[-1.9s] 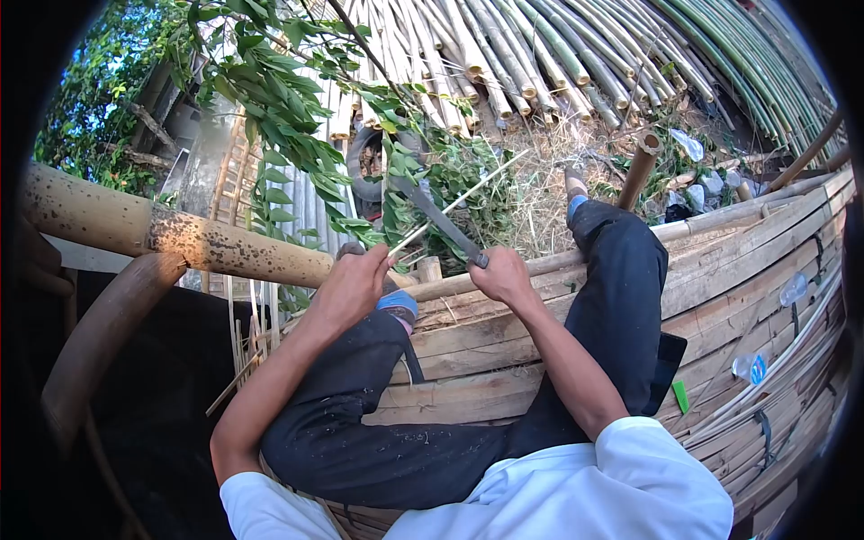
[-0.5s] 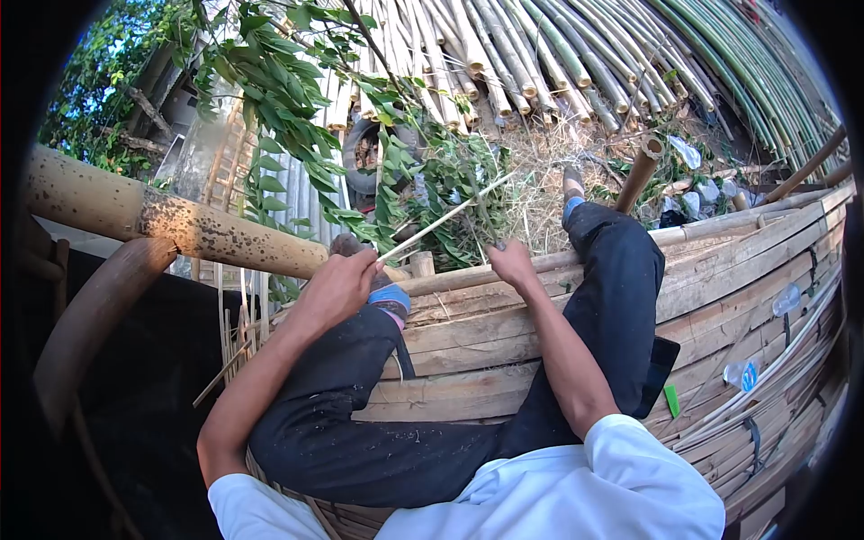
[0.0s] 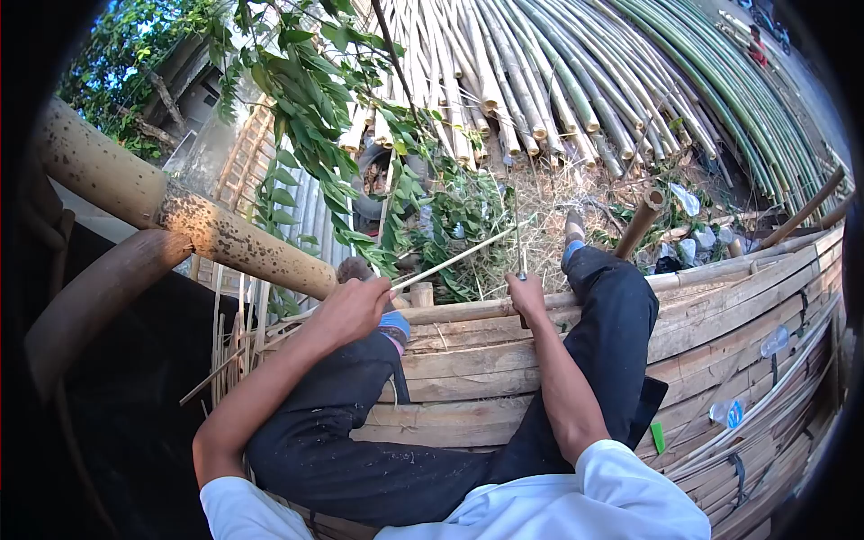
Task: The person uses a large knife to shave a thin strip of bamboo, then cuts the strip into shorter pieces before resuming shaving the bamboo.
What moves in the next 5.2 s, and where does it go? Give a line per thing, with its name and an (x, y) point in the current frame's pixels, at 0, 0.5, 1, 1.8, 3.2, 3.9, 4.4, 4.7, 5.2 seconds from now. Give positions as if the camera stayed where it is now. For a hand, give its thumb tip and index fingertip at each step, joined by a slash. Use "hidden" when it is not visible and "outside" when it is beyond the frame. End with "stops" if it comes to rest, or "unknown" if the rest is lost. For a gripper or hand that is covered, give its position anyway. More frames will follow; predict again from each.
large knife with dark handle: (518, 243) (512, 239) (470, 257) (465, 261) (499, 234) (430, 262) (434, 254) (443, 251) (427, 259)
thin bamboo strip: (455, 259) (466, 257) (459, 252) (454, 254) (465, 243) (467, 237) (464, 238) (465, 234) (471, 236)
left hand: (389, 290)/(380, 293) (400, 287)/(386, 296) (392, 285)/(385, 286) (403, 295)/(389, 284) (400, 283)/(391, 290) (406, 276)/(402, 272) stops
right hand: (506, 272)/(509, 288) (501, 278)/(502, 290) (467, 295)/(477, 301) (466, 299)/(476, 302) (498, 275)/(504, 286) (461, 301)/(463, 302) (463, 296)/(473, 301) (466, 296)/(477, 304) (449, 303)/(457, 308)

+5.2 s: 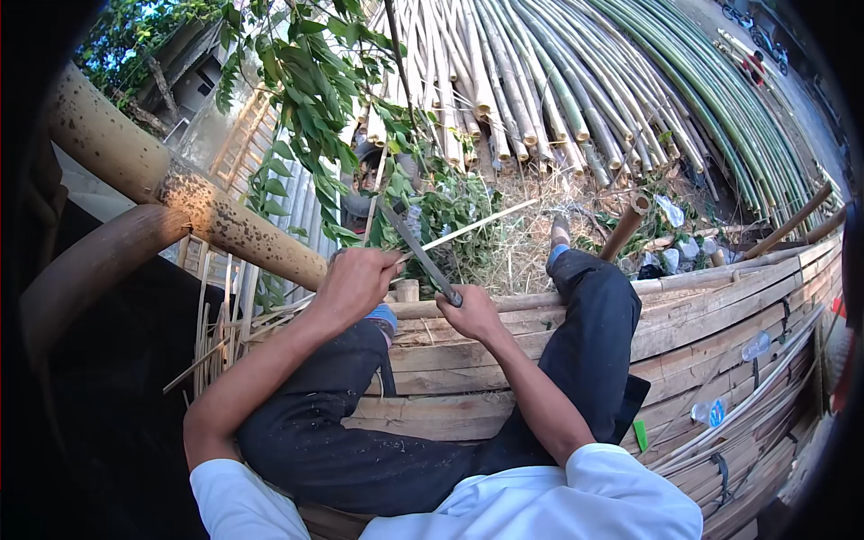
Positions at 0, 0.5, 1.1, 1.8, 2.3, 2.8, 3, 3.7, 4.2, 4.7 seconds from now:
large knife with dark handle: (420, 252) (481, 239) (469, 242) (470, 241) (469, 245) (476, 237) (517, 237) (503, 240) (478, 235) (483, 232)
left hand: (398, 263)/(393, 261) (396, 264)/(395, 257) (399, 264)/(397, 260) (394, 268)/(390, 266) (396, 271)/(394, 271) (397, 273)/(392, 276) (388, 274)/(389, 271) (385, 266)/(387, 258) (378, 267)/(387, 251) (375, 271)/(388, 256)
right hand: (440, 295)/(447, 301) (474, 272)/(482, 285) (469, 276)/(479, 292) (476, 279)/(483, 291) (466, 273)/(477, 290) (483, 272)/(494, 287) (502, 268)/(504, 283) (490, 266)/(492, 285) (480, 269)/(491, 286) (489, 267)/(500, 287)

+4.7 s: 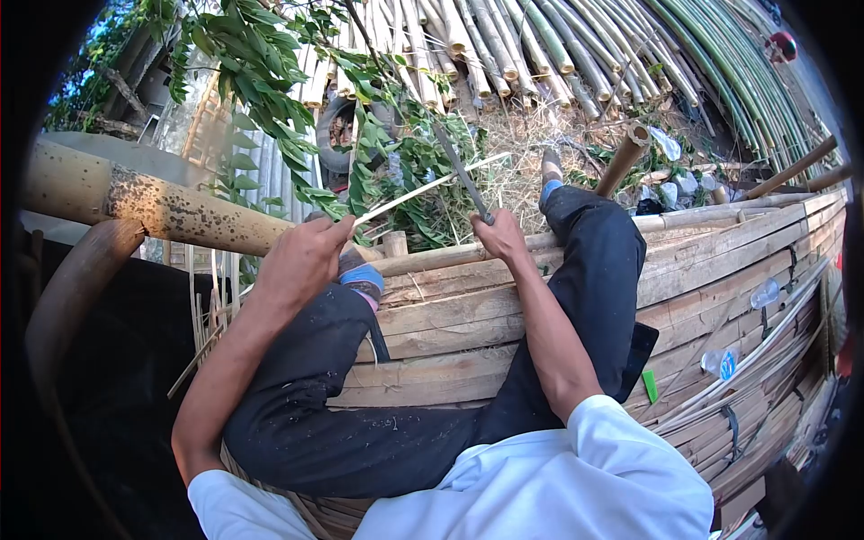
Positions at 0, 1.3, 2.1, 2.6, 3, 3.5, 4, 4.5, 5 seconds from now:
large knife with dark handle: (463, 174) (517, 176) (386, 199) (495, 162) (444, 173) (467, 171) (498, 169) (509, 162) (485, 165)
thin bamboo strip: (431, 186) (430, 190) (447, 190) (434, 197) (437, 193) (435, 197) (432, 205) (425, 213) (422, 193)
left hand: (338, 235)/(351, 216) (334, 242)/(340, 231) (357, 231)/(341, 246) (352, 236)/(340, 253) (356, 236)/(346, 249) (351, 238)/(342, 250) (350, 242)/(336, 256) (342, 248)/(328, 262) (336, 239)/(322, 253)
right hand: (473, 211)/(488, 232) (499, 197)/(501, 217) (423, 233)/(439, 233) (491, 206)/(495, 223) (455, 212)/(470, 232) (469, 210)/(481, 229) (480, 206)/(489, 229) (496, 201)/(500, 226) (483, 206)/(495, 228)

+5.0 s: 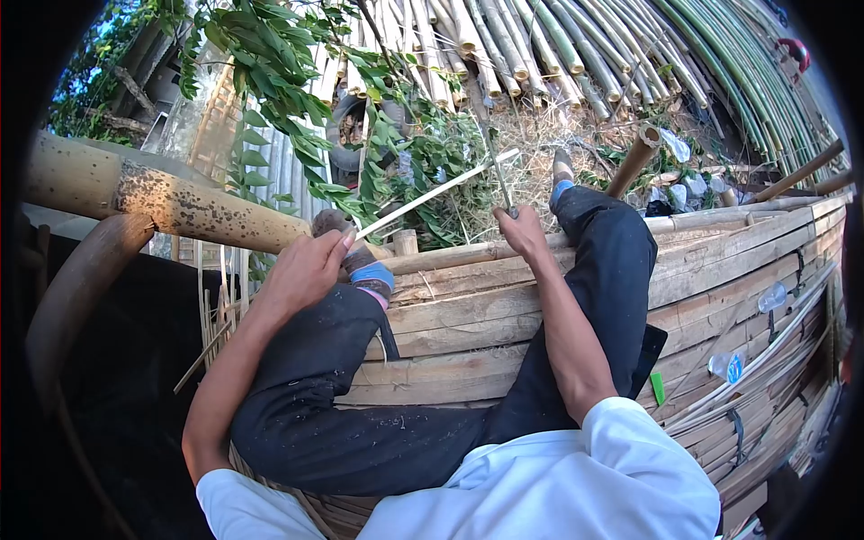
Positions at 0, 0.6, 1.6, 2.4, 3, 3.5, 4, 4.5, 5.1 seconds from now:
large knife with dark handle: (497, 165) (499, 164) (469, 178) (391, 204) (403, 195) (421, 190) (431, 199) (427, 185) (434, 200)
thin bamboo strip: (435, 192) (435, 196) (438, 197) (444, 201) (464, 188) (448, 185) (449, 192) (446, 184) (448, 192)
left hand: (348, 236)/(334, 250) (346, 235)/(334, 250) (351, 238)/(337, 253) (363, 240)/(354, 245) (386, 231)/(376, 238) (368, 232)/(359, 240) (372, 234)/(361, 244) (360, 235)/(353, 243) (367, 239)/(357, 245)
right hand: (495, 206)/(506, 228) (499, 203)/(508, 223) (482, 216)/(496, 233) (426, 250)/(436, 250) (449, 240)/(456, 244) (447, 237)/(457, 247) (464, 235)/(471, 241) (457, 228)/(467, 239) (470, 231)/(477, 236)

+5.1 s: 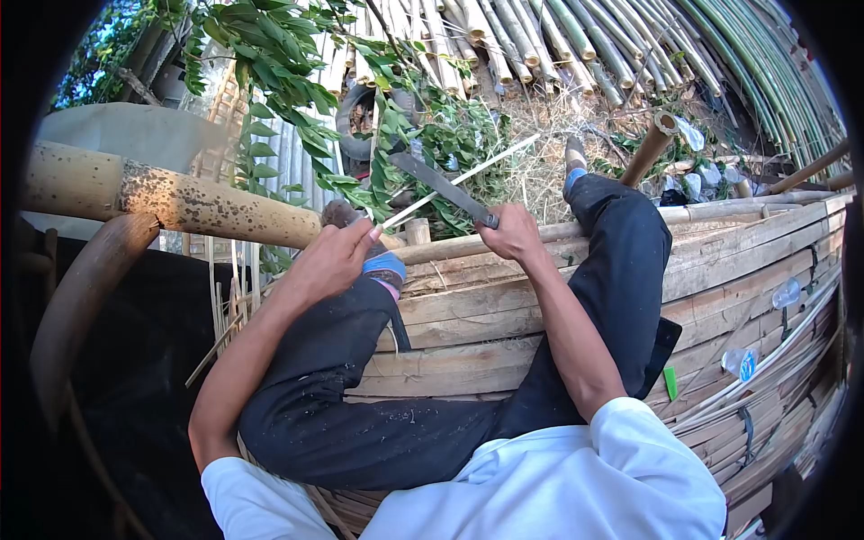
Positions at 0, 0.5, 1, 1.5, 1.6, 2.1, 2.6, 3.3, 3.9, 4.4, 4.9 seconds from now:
large knife with dark handle: (444, 189) (487, 162) (511, 154) (528, 152) (503, 152) (432, 177) (419, 194) (428, 184) (502, 151) (510, 151) (539, 147)
thin bamboo strip: (458, 181) (441, 175) (429, 189) (436, 191) (438, 177) (447, 168) (456, 171) (460, 173) (437, 177) (437, 187) (434, 179)
left hand: (375, 230)/(365, 237) (359, 232)/(347, 243) (356, 238)/(341, 252) (347, 244)/(334, 257) (348, 238)/(337, 250) (358, 230)/(349, 241) (367, 229)/(350, 246) (372, 228)/(356, 234) (352, 233)/(332, 244) (351, 233)/(331, 241) (335, 236)/(318, 246)
right hand: (482, 220)/(489, 225) (507, 203)/(515, 213) (522, 195)/(529, 210) (529, 188)/(533, 202) (518, 193)/(526, 206) (466, 213)/(474, 218) (462, 228)/(468, 234) (469, 221)/(478, 230) (510, 197)/(519, 214) (516, 198)/(524, 214) (535, 192)/(542, 214)

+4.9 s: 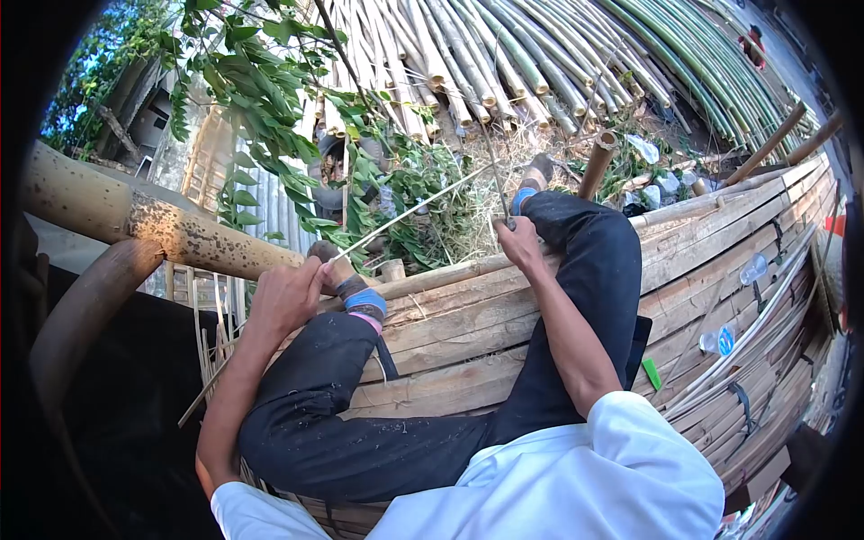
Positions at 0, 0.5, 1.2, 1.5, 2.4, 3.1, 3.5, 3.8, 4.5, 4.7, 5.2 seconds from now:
large knife with dark handle: (497, 178) (461, 187) (510, 211) (498, 237) (448, 134) (343, 148) (347, 176) (371, 171) (425, 97) (391, 179) (424, 136)
thin bamboo strip: (408, 212) (420, 217) (442, 214) (449, 199) (302, 101) (378, 73) (395, 78) (418, 70) (424, 99) (425, 88) (422, 103)
left hand: (325, 265)/(310, 275) (334, 267)/(318, 278) (345, 248)/(327, 252) (346, 235)/(328, 236) (273, 192)/(279, 192) (355, 183)/(366, 187) (361, 188)/(380, 187) (371, 186)/(387, 191) (380, 191)/(395, 191) (384, 193)/(403, 203) (387, 196)/(398, 210)
right hand: (496, 218)/(506, 238) (474, 224)/(493, 242) (486, 223)/(485, 241) (473, 251)/(474, 268) (411, 184)/(424, 205) (418, 140)/(427, 129) (417, 178)/(441, 165) (455, 161)/(476, 155) (491, 123)/(514, 126) (470, 171)/(481, 162) (495, 154)/(506, 146)

